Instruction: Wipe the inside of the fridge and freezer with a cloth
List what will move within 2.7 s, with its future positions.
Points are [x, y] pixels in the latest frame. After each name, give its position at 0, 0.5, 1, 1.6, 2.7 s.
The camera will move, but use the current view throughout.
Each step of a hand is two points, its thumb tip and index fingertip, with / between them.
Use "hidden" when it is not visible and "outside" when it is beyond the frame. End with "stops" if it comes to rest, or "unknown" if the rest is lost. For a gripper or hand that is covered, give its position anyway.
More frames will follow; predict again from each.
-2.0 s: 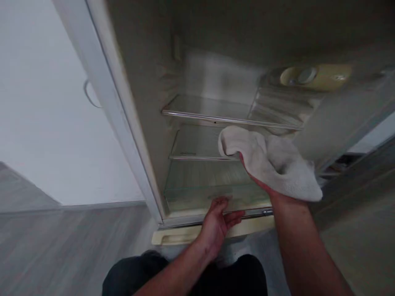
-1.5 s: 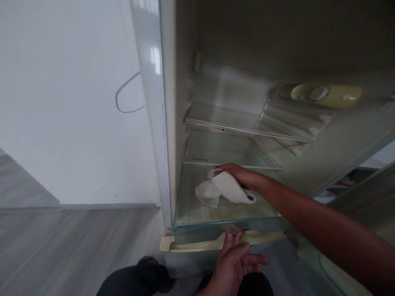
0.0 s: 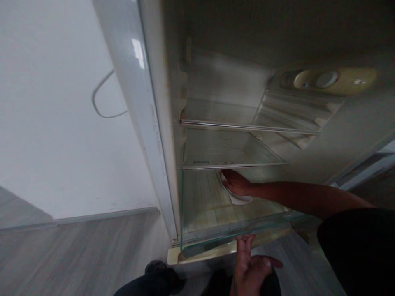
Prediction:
white cleaning cloth: [236, 193] [245, 194] [195, 205] [259, 195] [203, 212]
left hand: [267, 263]/[252, 230] [262, 259]/[243, 230] [250, 252]/[247, 234] [263, 252]/[252, 232] [259, 254]/[246, 235]
right hand: [223, 183]/[222, 173] [234, 180]/[235, 172] [184, 189]/[186, 179] [249, 188]/[246, 177] [213, 238]/[196, 205]

